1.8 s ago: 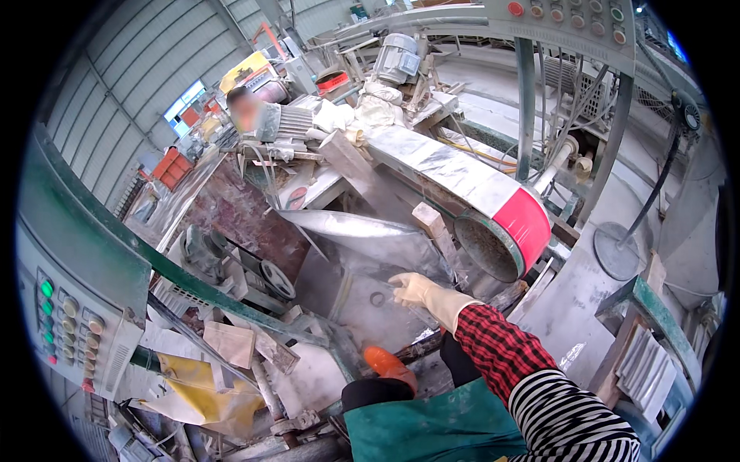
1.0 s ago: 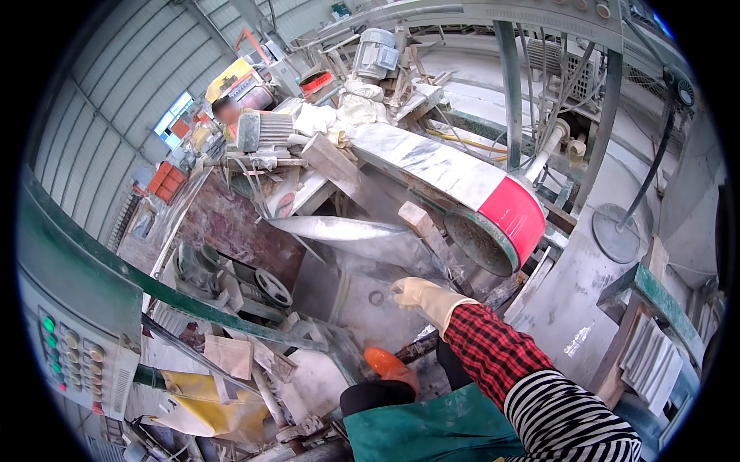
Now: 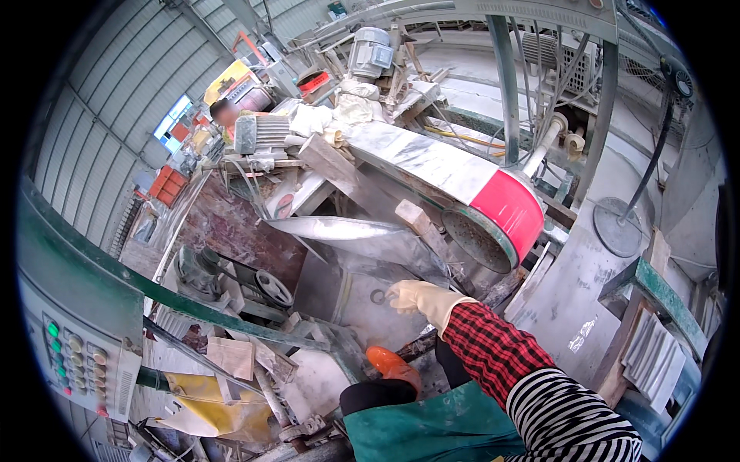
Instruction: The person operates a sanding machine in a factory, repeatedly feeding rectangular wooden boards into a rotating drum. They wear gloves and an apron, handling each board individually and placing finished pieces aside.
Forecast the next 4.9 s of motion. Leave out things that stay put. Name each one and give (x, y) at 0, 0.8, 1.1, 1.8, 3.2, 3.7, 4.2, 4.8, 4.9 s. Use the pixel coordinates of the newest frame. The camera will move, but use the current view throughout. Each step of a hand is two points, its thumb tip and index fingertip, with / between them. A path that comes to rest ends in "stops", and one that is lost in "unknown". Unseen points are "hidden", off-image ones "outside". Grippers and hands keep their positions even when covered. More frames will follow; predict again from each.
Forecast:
grey-white marble tile: hidden outside outside (482, 193) (441, 194) stops
grey-white marble tile: hidden hidden hidden hidden (272, 418) (454, 221) (506, 193) (499, 195) (497, 197)
left hand: outside outside outside outside (305, 433)/(269, 413) outside outside outside outside
right hand: (392, 304)/(386, 296) outside (309, 443)/(310, 449) (492, 190)/(501, 181) (283, 415)/(280, 399) (458, 223)/(479, 196) (510, 199)/(513, 185) (504, 198)/(513, 195) (499, 200)/(508, 195)

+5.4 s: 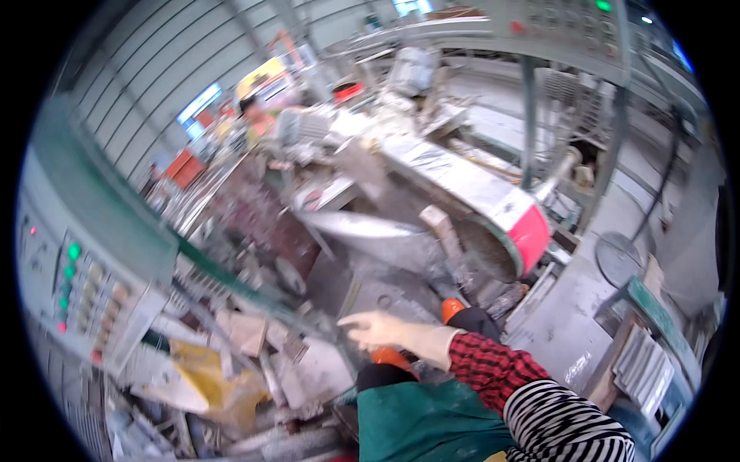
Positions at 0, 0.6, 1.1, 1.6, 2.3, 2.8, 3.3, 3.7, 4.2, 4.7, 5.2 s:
small stack of marble tiles: hidden outside outside outside outside outside outside (255, 431) (315, 329) (524, 274) (541, 319)
left hand: (269, 453)/(262, 444) outside outside outside outside outside outside (252, 461)/(238, 456) (326, 361)/(306, 329) (524, 303)/(509, 274) (532, 362)/(541, 338)
right hand: (358, 329)/(349, 318) (410, 300)/(402, 290) (412, 299)/(405, 290) (413, 304)/(404, 295) (412, 309)/(402, 300) (412, 312)/(403, 304) (412, 320)/(402, 309) (397, 330)/(387, 320) (356, 311)/(349, 307) (545, 275)/(544, 265) (525, 328)/(552, 314)

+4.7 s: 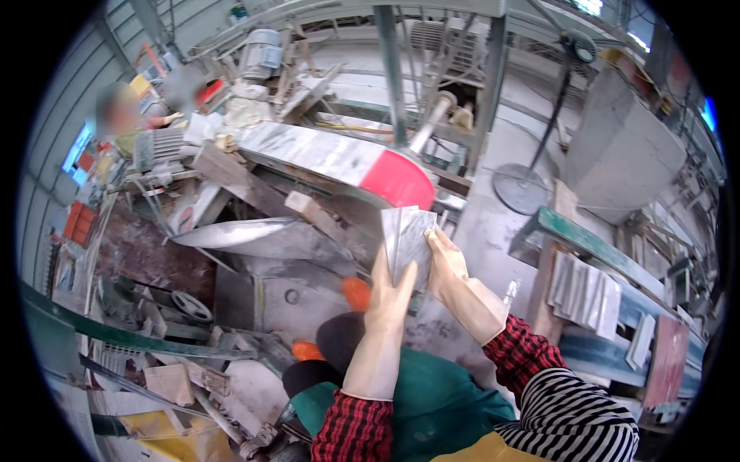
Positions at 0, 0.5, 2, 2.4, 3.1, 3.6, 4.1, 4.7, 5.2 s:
small stack of marble tiles: (407, 237) (443, 277) (565, 281) (565, 281) (565, 281) (565, 281) (565, 281) (565, 281) hidden
left hand: (415, 269)/(388, 243) (449, 324)/(450, 296) (390, 287)/(389, 268) (273, 442)/(260, 432) outside/(285, 459) outside/(285, 454) (305, 461)/(290, 452) (305, 458)/(295, 452) (309, 458)/(302, 453)
right hand: (430, 231)/(428, 221) (427, 292)/(454, 266) (586, 278)/(589, 260) (512, 333)/(510, 324) (512, 336)/(511, 329) (514, 339)/(513, 334) (510, 335)/(512, 332) (515, 339)/(516, 336) (519, 319)/(517, 316)

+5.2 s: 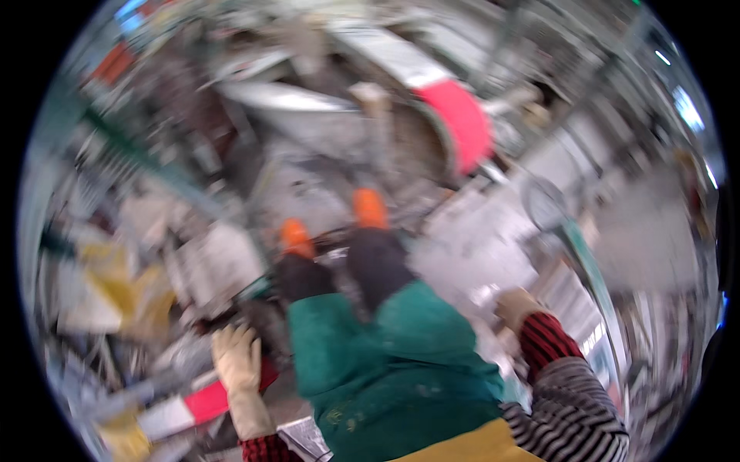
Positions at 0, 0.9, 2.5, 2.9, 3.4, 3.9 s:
white marble tile: hidden (176, 407) (176, 404) (178, 400) (189, 278) (441, 88)
left hand: (256, 344)/(250, 335) (252, 338)/(249, 338) (218, 351)/(199, 336) (228, 348)/(211, 337) (226, 352)/(215, 342) (188, 380)/(181, 377)
right hand: (503, 307)/(501, 304) (297, 192)/(294, 193) (193, 403)/(184, 383) (193, 390)/(187, 378) (204, 276)/(196, 273) (452, 100)/(454, 97)

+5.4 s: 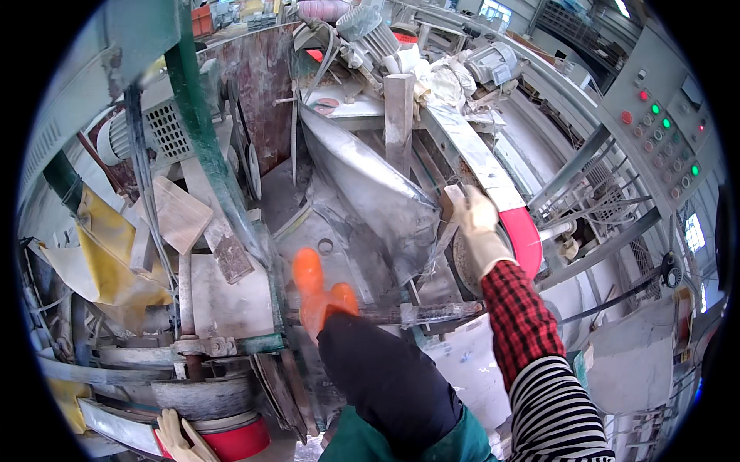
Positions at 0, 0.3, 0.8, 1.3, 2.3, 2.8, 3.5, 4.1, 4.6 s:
grey-white marble tile: hidden (146, 438) (146, 438) (146, 438) (145, 431) (174, 387) (493, 203) (511, 203) (539, 193)
left hand: (181, 422)/(171, 413) (181, 422)/(170, 413) (191, 428)/(179, 419) (201, 420)/(188, 415) (164, 414)/(146, 410) (203, 402)/(159, 373) (162, 422)/(142, 413) (158, 421)/(133, 413) (136, 413)/(121, 409)
right hand: (458, 198)/(462, 190) (482, 206)/(487, 194) (496, 211)/(497, 199) (247, 282)/(237, 271) (226, 316)/(221, 310) (203, 357)/(195, 345) (476, 214)/(484, 205) (507, 225)/(508, 219) (428, 199)/(431, 190)

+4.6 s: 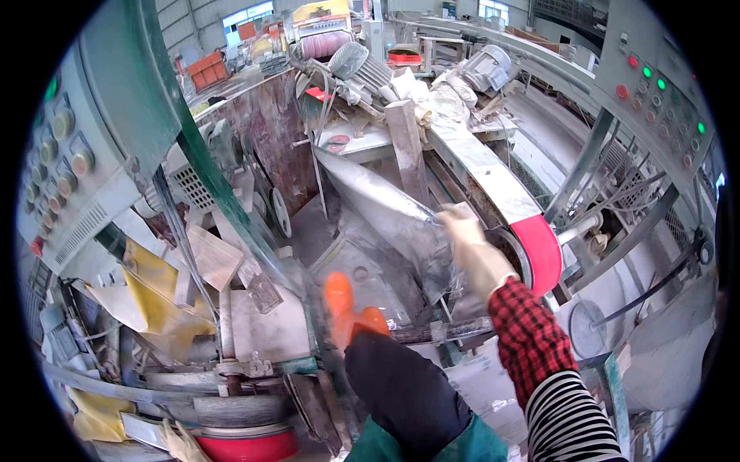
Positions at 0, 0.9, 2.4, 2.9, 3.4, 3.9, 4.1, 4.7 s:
grey marble tile: (150, 432) (320, 273) (522, 219) stops
left hand: (178, 425)/(164, 421) (290, 356)/(263, 311) (195, 425)/(181, 421) (201, 424)/(180, 419) (173, 412)/(163, 410) (178, 414)/(167, 412) (179, 413)/(169, 410) (185, 414)/(175, 410)
right hand: (439, 218)/(443, 209) (321, 285)/(329, 259) (475, 232)/(475, 226) (296, 335)/(290, 315) (305, 330)/(304, 306) stops

